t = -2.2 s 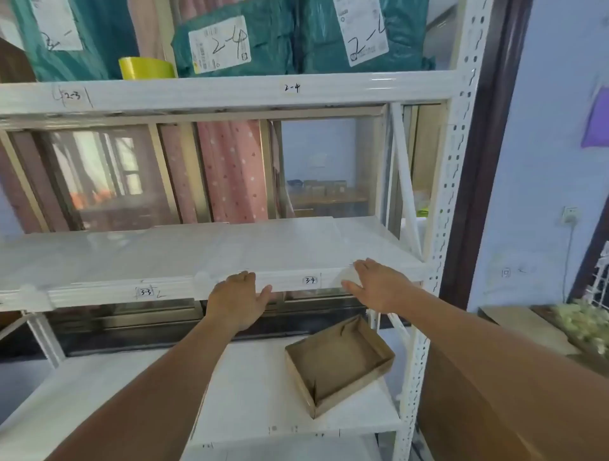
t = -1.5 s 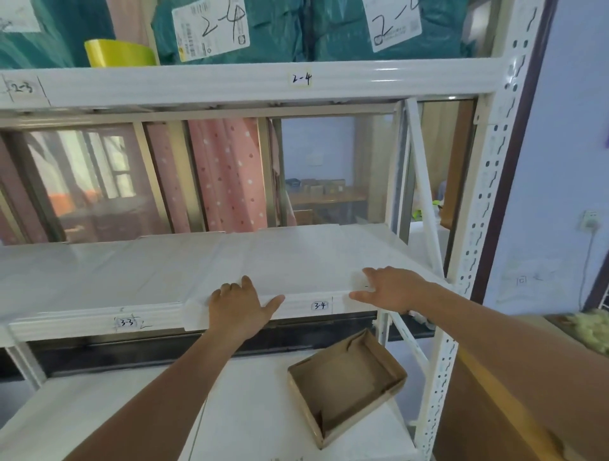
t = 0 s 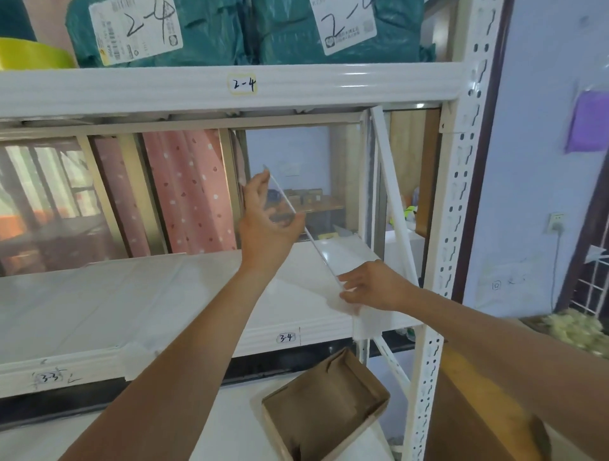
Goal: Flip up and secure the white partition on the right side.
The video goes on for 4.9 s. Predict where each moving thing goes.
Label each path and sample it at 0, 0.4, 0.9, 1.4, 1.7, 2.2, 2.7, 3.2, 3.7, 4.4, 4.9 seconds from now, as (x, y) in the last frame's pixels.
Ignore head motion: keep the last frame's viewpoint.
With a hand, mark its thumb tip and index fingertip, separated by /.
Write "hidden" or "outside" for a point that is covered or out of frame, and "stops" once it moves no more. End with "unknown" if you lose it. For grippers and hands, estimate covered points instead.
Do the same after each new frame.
translucent white partition panel: (297, 228) (329, 223) (349, 220) (354, 220) (356, 219) (357, 221) (360, 229) (361, 229) (354, 222) (350, 219) (348, 216)
left hand: (305, 216)/(269, 176) (347, 191)/(321, 148) (368, 189)/(349, 140) (375, 191)/(357, 139) (376, 195)/(362, 143) (378, 201)/(371, 148) (384, 211)/(376, 157) (385, 211)/(378, 157) (373, 275)/(365, 226) (359, 330)/(350, 308) (357, 330)/(347, 309)
right hand: (340, 299)/(340, 282) (360, 292)/(358, 281) (362, 297)/(360, 284) (365, 297)/(364, 286) (368, 290)/(373, 303) (368, 293)/(390, 309) (365, 296)/(374, 304) (369, 298)/(369, 302) (369, 318)/(366, 298) (378, 328)/(377, 310) (374, 329)/(376, 302)

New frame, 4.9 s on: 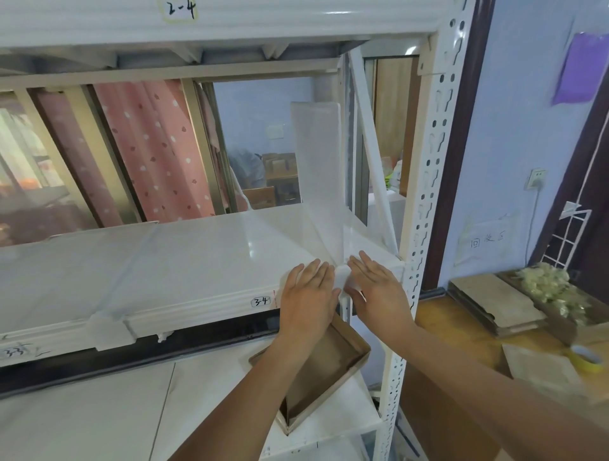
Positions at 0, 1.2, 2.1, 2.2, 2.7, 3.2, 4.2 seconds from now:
translucent white partition panel: (322, 175) (307, 178) (295, 178) (292, 179) (286, 180) (277, 181) (266, 183)
left hand: (334, 291)/(323, 270) (320, 292)/(309, 271) (305, 301)/(300, 273) (302, 302)/(297, 275) (296, 303)/(291, 275) (287, 304)/(283, 276) (277, 304)/(269, 280)
right hand: (351, 289)/(352, 263) (339, 293)/(338, 266) (326, 297)/(327, 269) (324, 298)/(325, 270) (316, 303)/(317, 271) (308, 311)/(310, 276) (300, 318)/(300, 282)

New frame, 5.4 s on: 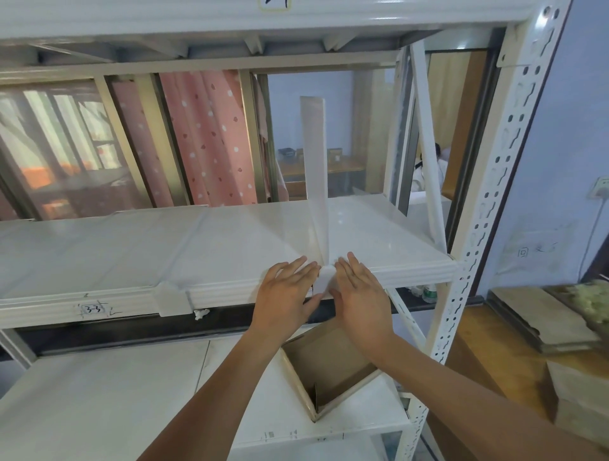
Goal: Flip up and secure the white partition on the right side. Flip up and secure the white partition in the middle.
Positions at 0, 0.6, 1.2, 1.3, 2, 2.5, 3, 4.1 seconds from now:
translucent white partition panel: (131, 243) (131, 243) (131, 243) (131, 243) (131, 243) (131, 243) (131, 243) (121, 251)
left hand: (320, 291)/(312, 269) (323, 298)/(315, 263) (288, 317)/(282, 278) (277, 325)/(269, 284) (120, 330)/(121, 305) (40, 319)/(49, 295) (26, 295)/(28, 278) (25, 299)/(22, 275)
right hand: (342, 306)/(343, 272) (334, 296)/(341, 263) (315, 323)/(327, 277) (308, 329)/(319, 280) (159, 342)/(217, 307) (118, 302)/(159, 268) (117, 290)/(163, 263) (93, 298)/(150, 263)

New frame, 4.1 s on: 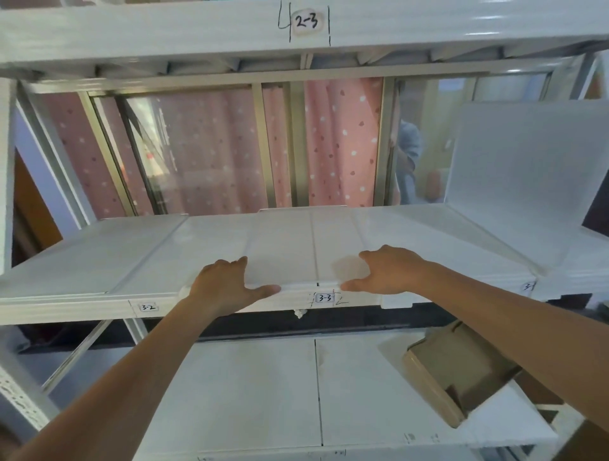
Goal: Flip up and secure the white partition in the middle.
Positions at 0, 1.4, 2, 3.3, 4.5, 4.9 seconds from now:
translucent white partition panel: (306, 245) (331, 191) (366, 176) (383, 185) stops
left hand: (278, 284)/(243, 263) (340, 179)/(297, 132) (392, 151)/(365, 94) (424, 156)/(412, 97) (436, 177)/(421, 101) (415, 236)/(391, 186)
right hand: (343, 286)/(363, 256) (370, 261)/(367, 240) (394, 255)/(387, 238) (403, 271)/(395, 241) (400, 277)/(395, 251) (402, 284)/(402, 258)

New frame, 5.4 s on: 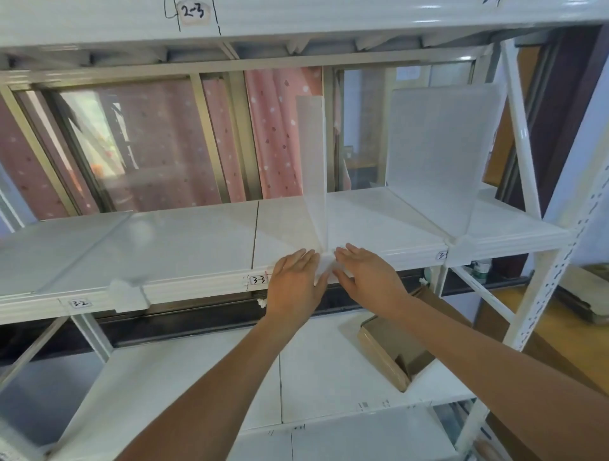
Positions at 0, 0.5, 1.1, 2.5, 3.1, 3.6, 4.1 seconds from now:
translucent white partition panel: (315, 169) (315, 170) (304, 172) (274, 177) (268, 177) stops
left hand: (323, 277)/(313, 262) (316, 280)/(309, 261) (306, 280)/(300, 259) (275, 287)/(270, 261) (269, 288)/(263, 263) (263, 289)/(258, 263) (266, 295)/(258, 265)
right hand: (336, 269)/(337, 251) (340, 277)/(341, 255) (330, 274)/(329, 255) (297, 275)/(299, 258) (289, 278)/(292, 260) (286, 285)/(287, 260) (284, 289)/(288, 263)

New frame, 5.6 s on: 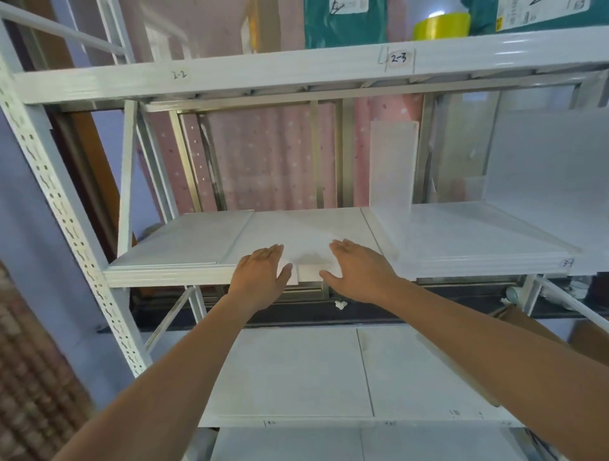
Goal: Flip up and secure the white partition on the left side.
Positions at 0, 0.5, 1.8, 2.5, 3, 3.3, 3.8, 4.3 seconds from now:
translucent white partition panel: (190, 237) (190, 237) (205, 240) (208, 241) (209, 233) (211, 219) (224, 204) (253, 188)
left hand: (289, 263)/(280, 244) (221, 258)/(215, 242) (147, 254)/(118, 275) (146, 247)/(131, 265) (139, 233)/(129, 220) (144, 208)/(122, 191) (173, 198)/(143, 166) (214, 164)/(190, 124)
right hand: (321, 268)/(331, 238) (260, 265)/(280, 243) (188, 272)/(223, 252) (207, 274)/(231, 262) (211, 272)/(232, 243) (213, 268)/(232, 242) (227, 259)/(234, 242) (245, 248)/(253, 227)

